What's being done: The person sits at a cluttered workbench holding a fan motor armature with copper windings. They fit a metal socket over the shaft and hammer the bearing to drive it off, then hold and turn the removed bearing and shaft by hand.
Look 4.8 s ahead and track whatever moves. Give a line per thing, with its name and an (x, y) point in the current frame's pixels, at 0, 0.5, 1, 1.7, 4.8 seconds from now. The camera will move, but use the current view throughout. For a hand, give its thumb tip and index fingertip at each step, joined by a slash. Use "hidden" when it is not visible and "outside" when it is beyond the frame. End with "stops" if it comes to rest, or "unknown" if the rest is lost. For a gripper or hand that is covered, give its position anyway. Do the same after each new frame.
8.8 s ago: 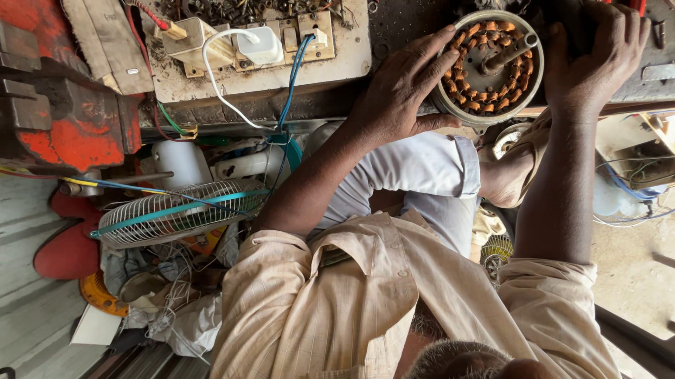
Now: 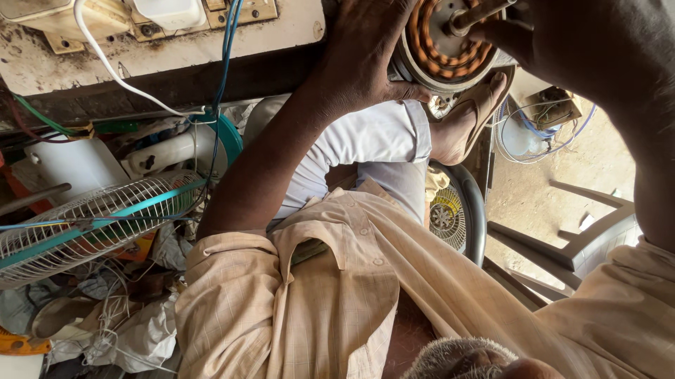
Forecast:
fan motor armature with copper windings: (454, 38) (455, 32) (451, 28) (450, 24) (454, 20)
left hand: (418, 101)/outside (422, 102)/outside (409, 96)/outside (412, 89)/outside (407, 87)/outside

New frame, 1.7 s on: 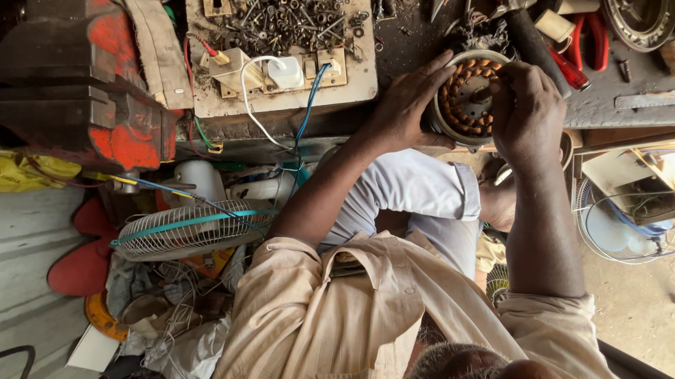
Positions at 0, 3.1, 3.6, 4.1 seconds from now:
fan motor armature with copper windings: (475, 98) (478, 94) (482, 95) (489, 97)
left hand: (452, 149)/(451, 64) (443, 145)/(442, 66) (446, 141)/(444, 66) (474, 172)/(479, 130)
right hand: (502, 83)/(505, 79) (670, 121)/(670, 115) (660, 105)/(656, 98) (531, 172)/(537, 162)

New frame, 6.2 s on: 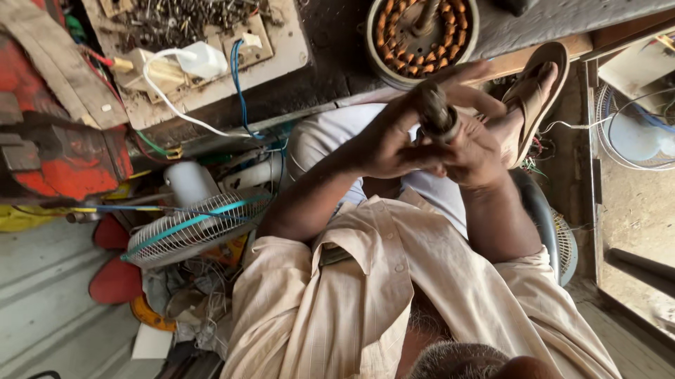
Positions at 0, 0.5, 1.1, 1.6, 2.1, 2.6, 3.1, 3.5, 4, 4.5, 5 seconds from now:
metal shaft with bearing: (439, 116) (435, 131) (424, 125) (424, 120) (422, 136) (424, 160) (408, 127) (399, 132) (417, 143) (411, 144) (417, 151)
left hand: (457, 163)/(465, 90) (475, 143)/(481, 102) (466, 134)/(472, 76) (467, 131)/(477, 81) (448, 165)/(480, 115) (447, 191)/(474, 173) (445, 142)/(462, 98) (430, 135)/(444, 96) (449, 153)/(467, 109) (446, 155)/(462, 118) (456, 169)/(475, 128)
right hand: (462, 133)/(433, 139) (461, 144)/(455, 114) (449, 133)/(448, 99) (435, 139)/(437, 110) (424, 152)/(425, 134) (425, 155)/(424, 141) (445, 143)/(411, 149) (419, 149)/(414, 141) (426, 159)/(435, 138) (442, 158)/(405, 146) (427, 179)/(425, 158)

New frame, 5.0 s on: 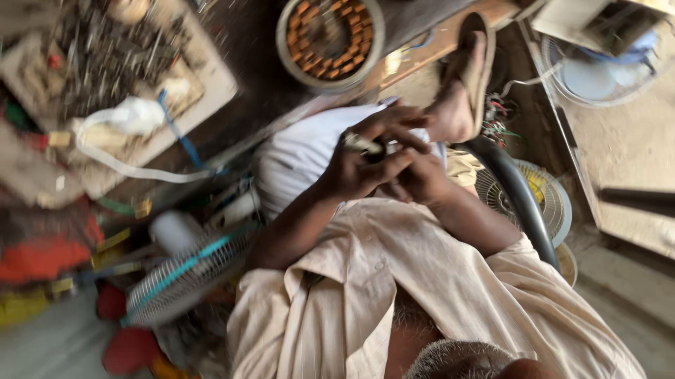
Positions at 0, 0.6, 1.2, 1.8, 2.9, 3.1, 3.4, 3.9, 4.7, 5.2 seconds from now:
metal shaft with bearing: (371, 148) (390, 150) (391, 144) (392, 144) (377, 112) (380, 114) (384, 126) (383, 136) (379, 138) (380, 144)
left hand: (407, 157)/(412, 113) (417, 161)/(422, 142) (413, 166)/(414, 110) (420, 161)/(396, 143) (387, 128)/(389, 113) (391, 133)/(387, 113) (397, 151)/(387, 127) (395, 163)/(386, 140) (389, 162)/(386, 133) (391, 170)/(383, 143)
right hand: (393, 172)/(385, 153) (412, 152)/(401, 127) (418, 138)/(390, 128) (423, 140)/(389, 138) (390, 136)/(392, 126) (387, 142)/(397, 125) (407, 132)/(387, 148) (421, 130)/(396, 169) (409, 143)/(393, 160) (427, 135)/(384, 156)

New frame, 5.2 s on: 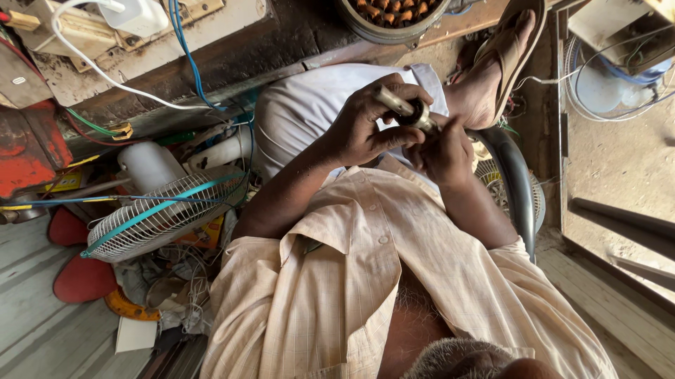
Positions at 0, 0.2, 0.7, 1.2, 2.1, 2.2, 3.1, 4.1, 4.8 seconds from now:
metal shaft with bearing: (412, 113) (412, 117) (415, 120) (398, 103) (380, 104) (370, 106) (412, 157) (466, 126) (535, 58)
left hand: (423, 144)/(420, 112) (426, 148)/(420, 118) (429, 147)/(429, 107) (391, 113)/(413, 95) (386, 111)/(388, 102) (389, 108)/(383, 107) (438, 161)/(434, 138) (502, 135)/(507, 89) (585, 83)/(584, 13)
right hand: (463, 113)/(408, 126) (447, 124)/(399, 129) (454, 117)/(425, 123) (407, 148)/(438, 113) (388, 132)/(407, 118) (378, 140)/(395, 120) (428, 178)/(414, 162) (459, 144)/(482, 134) (535, 78)/(551, 56)

